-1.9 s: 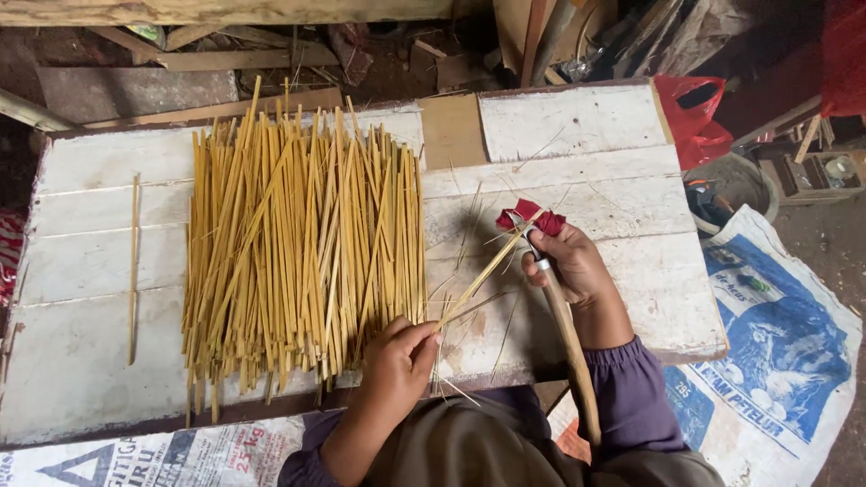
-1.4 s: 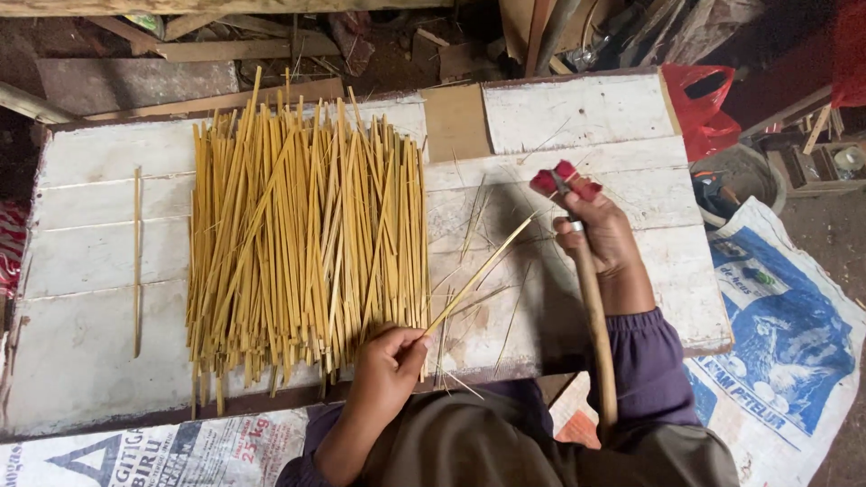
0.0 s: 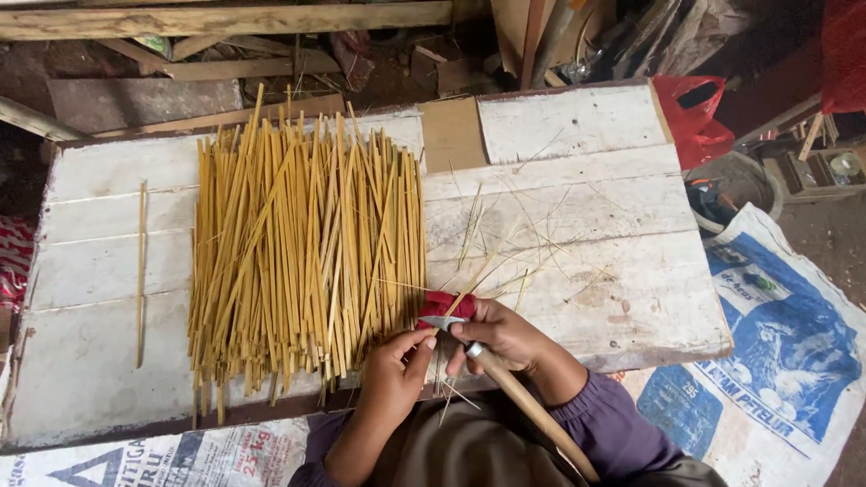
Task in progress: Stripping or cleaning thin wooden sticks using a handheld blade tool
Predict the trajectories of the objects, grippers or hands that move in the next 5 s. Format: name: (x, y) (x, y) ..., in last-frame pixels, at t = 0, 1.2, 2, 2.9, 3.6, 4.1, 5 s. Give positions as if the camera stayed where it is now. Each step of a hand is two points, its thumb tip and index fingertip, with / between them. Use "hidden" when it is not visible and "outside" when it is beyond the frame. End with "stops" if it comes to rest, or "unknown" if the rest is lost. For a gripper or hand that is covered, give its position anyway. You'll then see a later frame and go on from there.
knife with long wooden handle: (510, 386) (523, 364) (539, 356) (557, 316) (523, 346) (552, 315) (552, 319)
thin bamboo stick: (460, 298) (477, 282) (472, 280) (465, 287) (457, 273) (462, 275) (463, 286)
left hand: (432, 341)/(435, 328) (433, 343)/(435, 336) (422, 340)/(427, 325) (424, 354)/(424, 341) (417, 346)/(416, 333) stops
right hand: (451, 332)/(438, 330) (477, 301)/(457, 279) (496, 284)/(488, 275) (511, 243)/(493, 227) (478, 282)/(467, 273) (515, 239)/(491, 205) (516, 246)/(500, 224)

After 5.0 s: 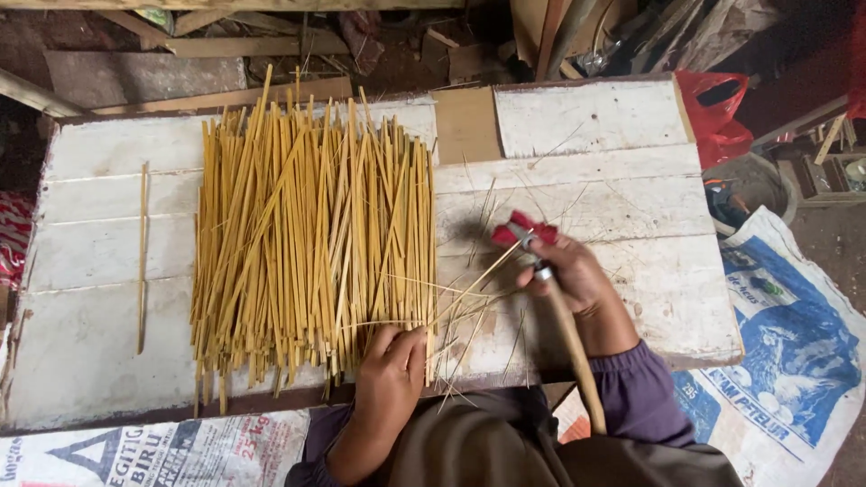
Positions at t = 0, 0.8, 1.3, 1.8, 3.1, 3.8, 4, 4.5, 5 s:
knife with long wooden handle: (566, 322) (552, 348) (526, 365) (507, 392) (576, 301) (507, 370) (570, 298) (549, 317) (547, 323)
thin bamboo stick: (476, 284) (474, 295) (433, 313) (477, 282) (462, 274) (462, 277) (469, 284) stops
left hand: (421, 341)/(422, 329) (444, 335)/(444, 319) (428, 322)/(430, 318) (434, 337)/(434, 327) (425, 345)/(429, 347) (432, 347)/(437, 332) (431, 354)/(436, 339) (427, 352)/(434, 338) (427, 354)/(435, 346)
right hand: (532, 246)/(516, 221) (513, 272)/(499, 260) (496, 301)/(491, 294) (451, 335)/(443, 340) (537, 220)/(510, 191) (458, 317)/(427, 280) (535, 215)/(529, 208) (501, 241)/(481, 232) (502, 250)/(477, 225)

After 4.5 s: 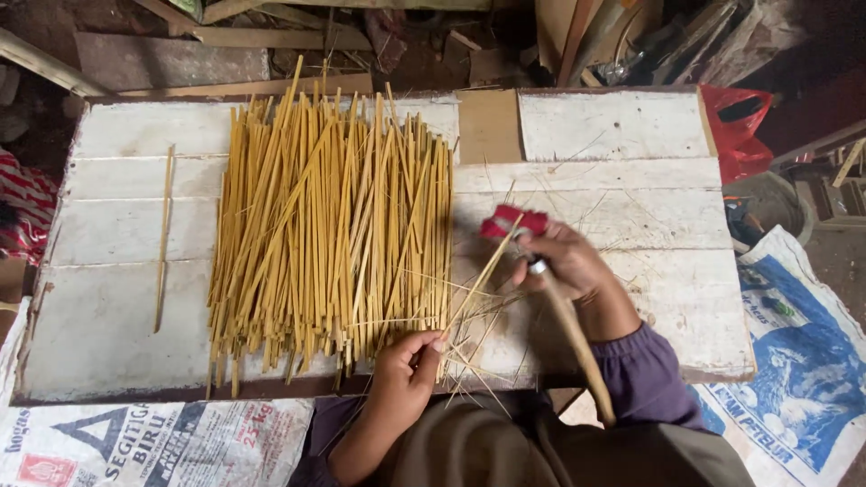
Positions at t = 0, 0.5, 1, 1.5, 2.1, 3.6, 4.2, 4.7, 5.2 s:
knife with long wooden handle: (566, 318) (563, 324) (545, 352) (539, 352) (562, 342) (567, 347) (545, 353) (542, 358) (513, 369)
thin bamboo stick: (480, 280) (481, 283) (484, 282) (482, 286) (482, 286) (488, 298) (465, 307) (492, 283) (489, 271)
left hand: (442, 346)/(448, 333) (441, 348)/(449, 341) (444, 344)/(447, 339) (436, 340)/(439, 330) (430, 339)/(430, 336) (451, 337)/(450, 330) (449, 334)/(453, 317) (436, 351)/(447, 345) (439, 335)/(441, 326)
right hand: (521, 239)/(501, 229) (521, 249)/(496, 223) (499, 286)/(471, 265) (492, 293)/(465, 265) (522, 264)/(530, 269) (537, 273)/(521, 241) (515, 283)/(494, 260) (498, 297)/(484, 292) (471, 315)/(448, 295)

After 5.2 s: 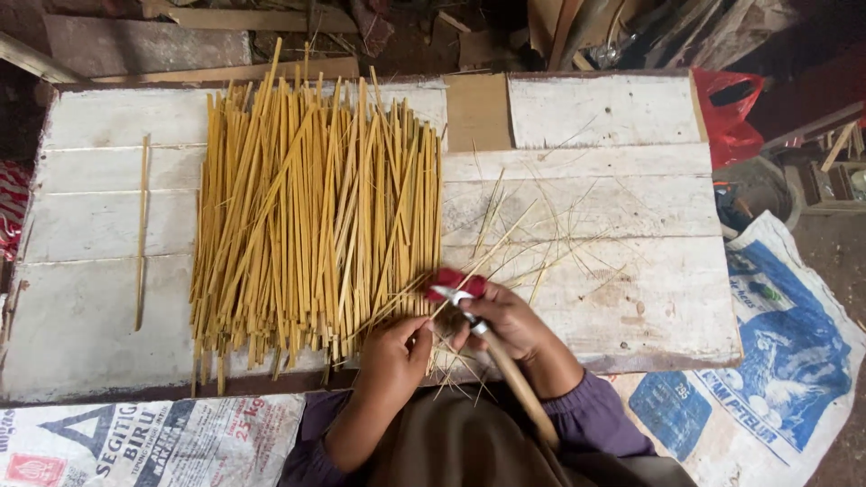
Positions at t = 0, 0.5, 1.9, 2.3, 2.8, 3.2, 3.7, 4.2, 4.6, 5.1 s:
knife with long wooden handle: (503, 363) (504, 368) (534, 345) (527, 350) (519, 346) (459, 271) (345, 266) (409, 279) (495, 335) (504, 387)
thin bamboo stick: (479, 264) (481, 266) (461, 300) (455, 301) (439, 297) (236, 210) (154, 222) (150, 244) stops
thin bamboo stick: hidden hidden hidden hidden hidden hidden hidden hidden (286, 166) (481, 271)
left hand: (429, 329)/(431, 320) (429, 325)/(432, 314) (437, 329)/(439, 332) (436, 326)/(437, 324) (423, 322)/(421, 315) (222, 306)/(208, 275) (155, 255)/(146, 247) (241, 226)/(225, 212) (244, 243)/(247, 239) (428, 337)/(430, 325)
right hand: (461, 309)/(438, 288) (457, 317)/(445, 311) (498, 283)/(479, 261) (489, 287)/(481, 289) (476, 281)/(466, 278) (392, 185)/(371, 144) (235, 206)/(225, 198) (329, 208)/(299, 176) (454, 266)/(433, 241) (455, 327)/(435, 312)

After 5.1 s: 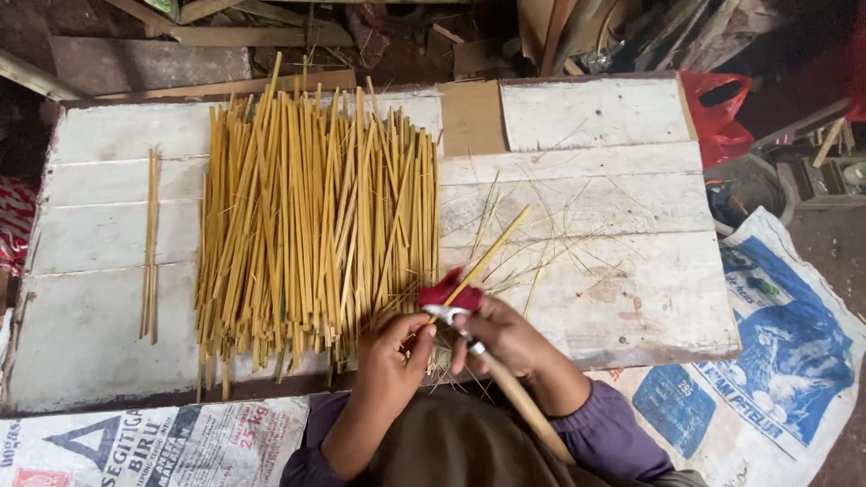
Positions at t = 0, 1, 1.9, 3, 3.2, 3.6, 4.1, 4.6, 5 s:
knife with long wooden handle: (503, 379) (515, 352) (572, 298) (576, 305) (505, 380) (567, 313) (555, 323) (530, 340) (507, 371)
thin bamboo stick: (478, 266) (462, 273) (479, 287) (480, 283) (468, 274) (480, 286) (477, 280) (471, 277) (468, 277)
left hand: (427, 332)/(429, 321) (426, 340)/(434, 332) (433, 350)/(440, 348) (434, 350)/(436, 333) (434, 337)/(436, 326) (438, 351)/(441, 338) (435, 343)/(437, 335) (425, 341)/(428, 334) (425, 339)/(429, 333)
right hand: (454, 321)/(434, 308) (470, 300)/(450, 274) (552, 215)/(537, 200) (549, 227)/(545, 226) (457, 326)/(448, 308) (533, 242)/(513, 221) (517, 257)/(513, 261) (488, 278)/(462, 254) (456, 318)/(428, 291)

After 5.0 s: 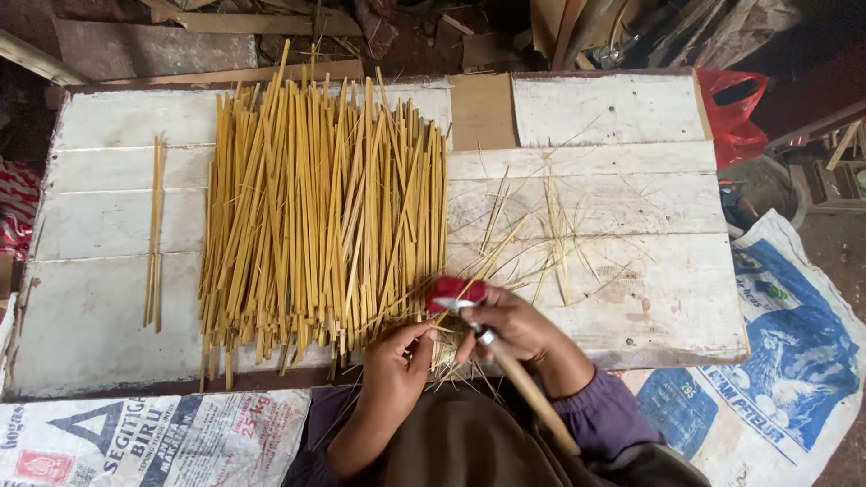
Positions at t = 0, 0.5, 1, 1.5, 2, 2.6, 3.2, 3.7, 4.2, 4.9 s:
knife with long wooden handle: (514, 371) (510, 368) (515, 367) (517, 361) (582, 318) (506, 366) (530, 347) (534, 339) (541, 346) (541, 364)
thin bamboo stick: (476, 275) (476, 276) (477, 278) (477, 279) (474, 276) (479, 270) (464, 284) (468, 287) (465, 296) (408, 302)
left hand: (431, 336)/(436, 330) (433, 338)/(435, 328) (434, 340)/(435, 329) (431, 337)/(430, 331) (419, 336)/(419, 326) (429, 324)/(426, 312) (425, 325)/(425, 313) (436, 326)/(439, 310) (439, 330)/(442, 325) (403, 309)/(407, 302)
right hand: (464, 316)/(436, 287) (465, 316)/(435, 284) (465, 316)/(440, 288) (471, 309)/(462, 309) (564, 237)/(537, 211) (460, 307)/(438, 292) (488, 281)/(466, 252) (497, 274)/(472, 254) (504, 277)/(486, 233) (523, 287)/(485, 276)

